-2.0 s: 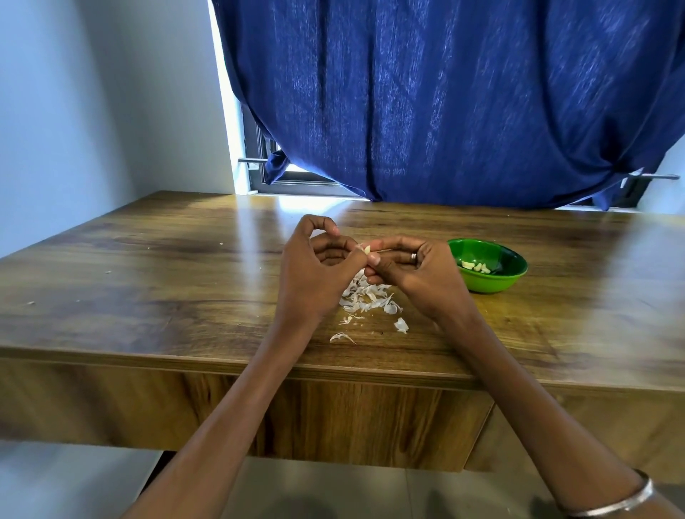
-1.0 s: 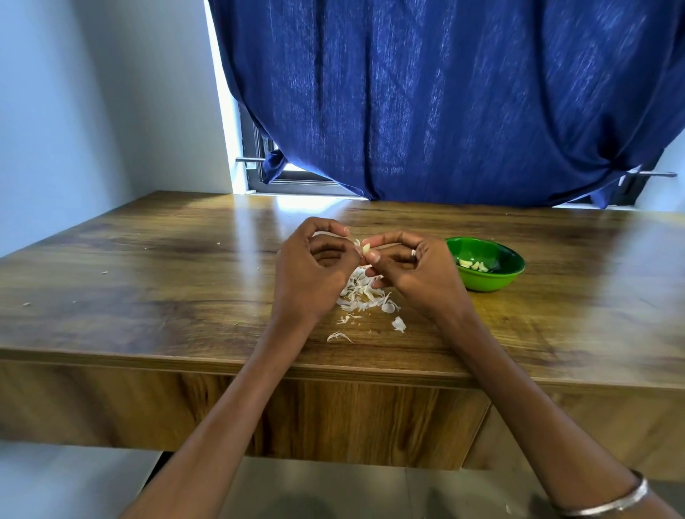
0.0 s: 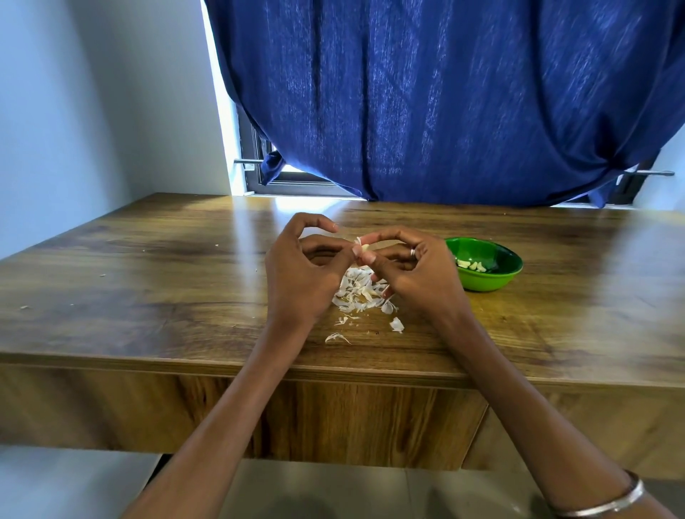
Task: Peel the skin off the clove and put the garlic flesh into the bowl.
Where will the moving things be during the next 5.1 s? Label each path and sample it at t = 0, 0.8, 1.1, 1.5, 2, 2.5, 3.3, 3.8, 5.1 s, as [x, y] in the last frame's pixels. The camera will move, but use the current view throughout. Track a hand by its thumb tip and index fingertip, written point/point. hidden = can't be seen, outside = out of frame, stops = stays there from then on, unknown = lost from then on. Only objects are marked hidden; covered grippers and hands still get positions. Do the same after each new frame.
small garlic clove: [364, 247] [373, 246] [371, 246] [371, 249] [431, 233] hidden hidden hidden hidden
left hand: [359, 250]/[335, 232] [346, 251]/[352, 243] [360, 267]/[346, 250] [321, 272]/[349, 243] [322, 261]/[349, 250] [313, 264]/[343, 252] [290, 238]/[313, 245] [287, 242]/[308, 244] [317, 247]/[322, 238]
right hand: [362, 255]/[365, 239] [381, 245]/[377, 239] [379, 244]/[377, 241] [379, 250]/[379, 238] [430, 234]/[435, 227] [494, 241]/[470, 242] [352, 273]/[344, 267] [346, 274]/[344, 271] [359, 237]/[352, 228]

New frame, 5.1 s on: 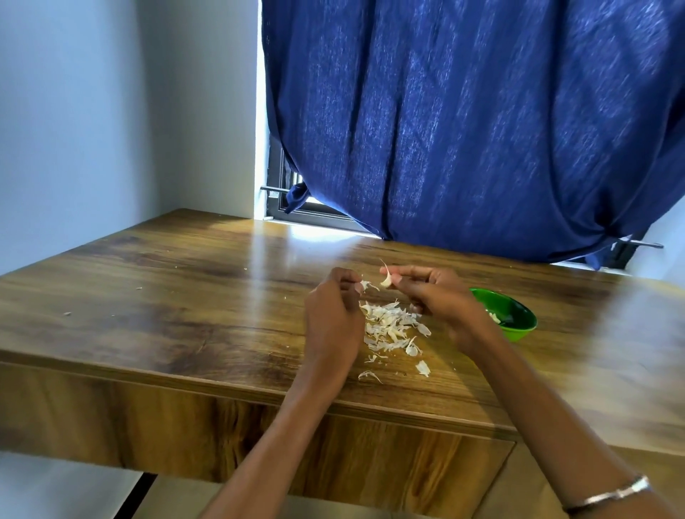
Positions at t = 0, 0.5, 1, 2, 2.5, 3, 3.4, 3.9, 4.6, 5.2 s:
garlic clove with pointed tip: [386, 280] [398, 297] [401, 296] [417, 298] [421, 293] [419, 297] [408, 292] [407, 297] [406, 309] [407, 301]
left hand: [352, 285]/[358, 277] [390, 300]/[389, 275] [400, 295]/[395, 276] [394, 298]/[404, 294] [407, 291]/[407, 266] [398, 291]/[401, 278] [395, 283]/[396, 260] [401, 291]/[393, 261] [377, 317]/[406, 284] [383, 304]/[402, 267]
right hand: [391, 281]/[385, 271] [396, 303]/[390, 299] [399, 298]/[385, 300] [400, 323]/[406, 303] [410, 300]/[410, 298] [407, 300]/[410, 299] [408, 295]/[396, 292] [406, 293]/[397, 292] [402, 306]/[400, 304] [405, 298]/[401, 300]

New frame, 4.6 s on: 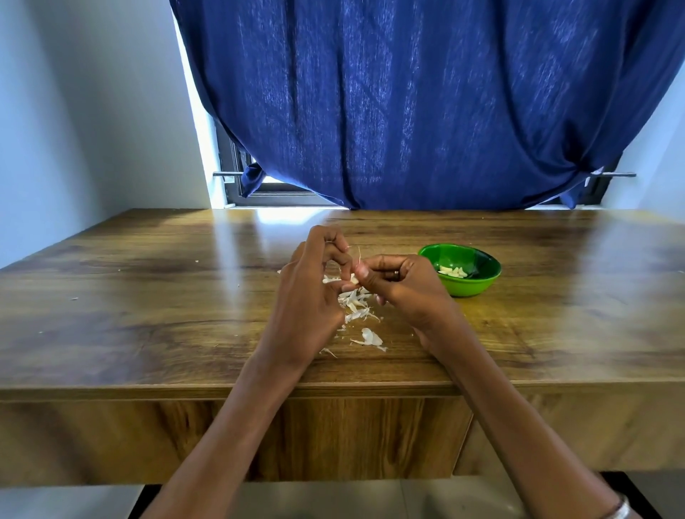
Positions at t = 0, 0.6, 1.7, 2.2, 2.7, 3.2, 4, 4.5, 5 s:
garlic clove with pointed tip: [355, 276] [354, 267] [356, 263] [358, 258] [364, 252] [359, 250] [354, 262] [349, 270] [354, 266]
left hand: [326, 289]/[346, 248] [328, 274]/[342, 231] [347, 261]/[338, 234] [349, 268]/[344, 237] [339, 254]/[339, 231] [374, 276]/[347, 232] [346, 261]/[337, 230] [343, 278]/[341, 255] [330, 273]/[344, 249]
right hand: [353, 273]/[351, 271] [354, 264]/[350, 267] [354, 263]/[347, 264] [359, 260]/[353, 258] [365, 254]/[360, 251] [368, 253]/[362, 250] [361, 257]/[356, 266] [349, 271]/[344, 273] [347, 270]/[350, 275]

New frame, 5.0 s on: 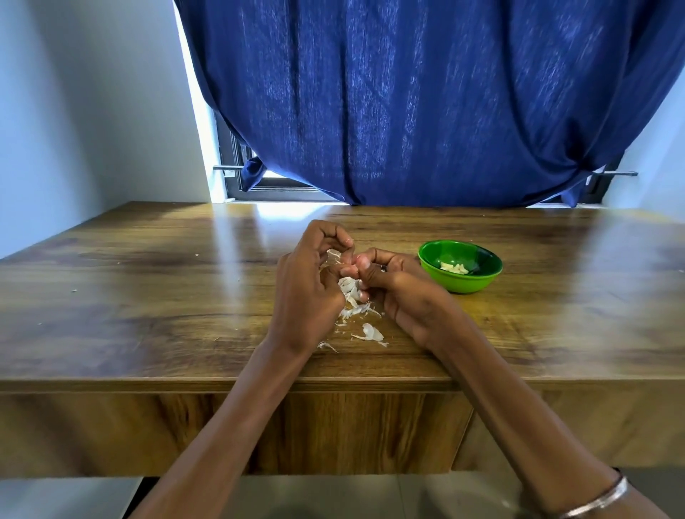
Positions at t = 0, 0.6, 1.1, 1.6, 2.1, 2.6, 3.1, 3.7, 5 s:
garlic clove with pointed tip: [355, 261] [353, 252] [350, 253] [349, 254] [350, 258] [352, 257] [356, 253] [366, 245] [382, 238]
left hand: [332, 267]/[346, 243] [331, 252]/[338, 228] [319, 252]/[330, 220] [330, 252]/[332, 227] [328, 261]/[335, 239] [329, 271]/[330, 250] [328, 267]/[333, 246] [327, 271]/[335, 250] [333, 262]/[328, 238]
right hand: [348, 265]/[352, 269] [354, 253]/[347, 254] [349, 261]/[343, 253] [350, 258]/[342, 252] [348, 267]/[342, 261] [352, 265]/[343, 262] [356, 262]/[346, 259] [365, 254]/[359, 250] [383, 239]/[376, 234]

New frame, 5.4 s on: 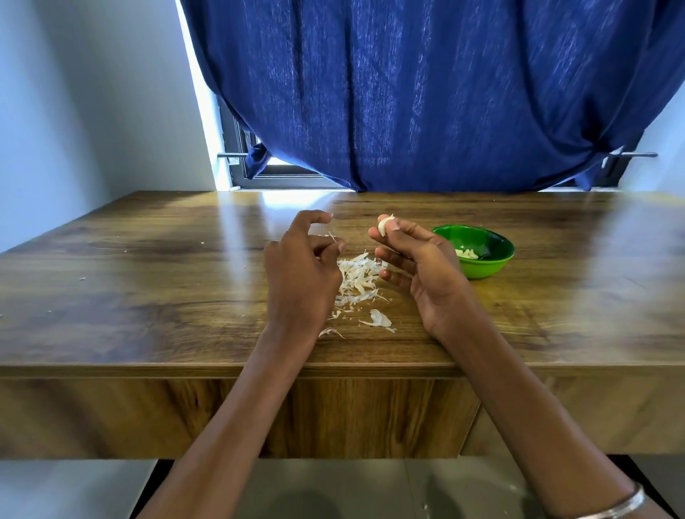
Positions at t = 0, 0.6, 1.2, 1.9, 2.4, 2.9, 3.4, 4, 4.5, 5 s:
garlic clove with pointed tip: [383, 225] [376, 230] [369, 236] [366, 242] [362, 238] [359, 238] [361, 229] [359, 228] [360, 232] [358, 236]
left hand: [342, 241]/[332, 215] [363, 248]/[353, 238] [363, 241]/[356, 224] [348, 245]/[350, 220] [338, 243]/[343, 220] [345, 247]/[350, 223] [348, 234]/[342, 203] [354, 234]/[325, 217] [354, 235]/[332, 218] [356, 242]/[339, 215]
right hand: [384, 224]/[379, 220] [376, 234]/[371, 226] [368, 248]/[365, 236] [363, 252]/[363, 239] [358, 249]/[357, 231] [355, 249]/[354, 241] [364, 241]/[362, 226] [363, 242]/[361, 231] [364, 244]/[361, 233] [362, 250]/[360, 237]

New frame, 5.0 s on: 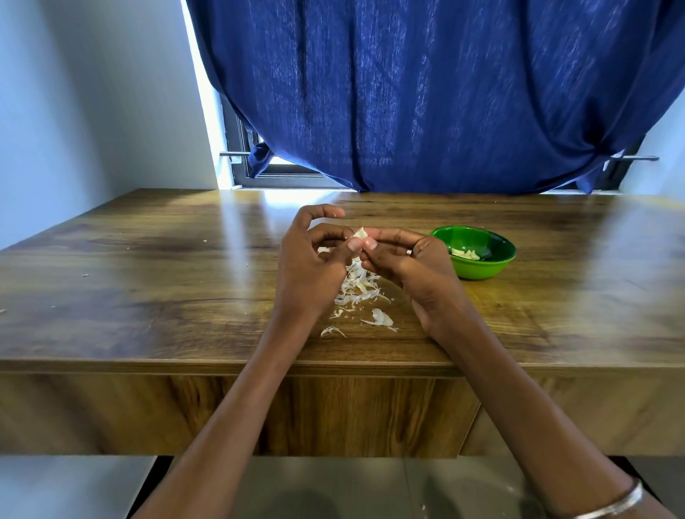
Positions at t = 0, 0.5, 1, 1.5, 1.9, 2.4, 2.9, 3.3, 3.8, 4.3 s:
left hand: [359, 242]/[342, 215] [354, 242]/[355, 227] [359, 241]/[358, 234] [359, 235]/[359, 238] [359, 235]/[354, 229] [363, 236]/[344, 214] [358, 238]/[322, 221] [358, 239]/[355, 230] [361, 240]/[359, 232] [355, 240]/[355, 240]

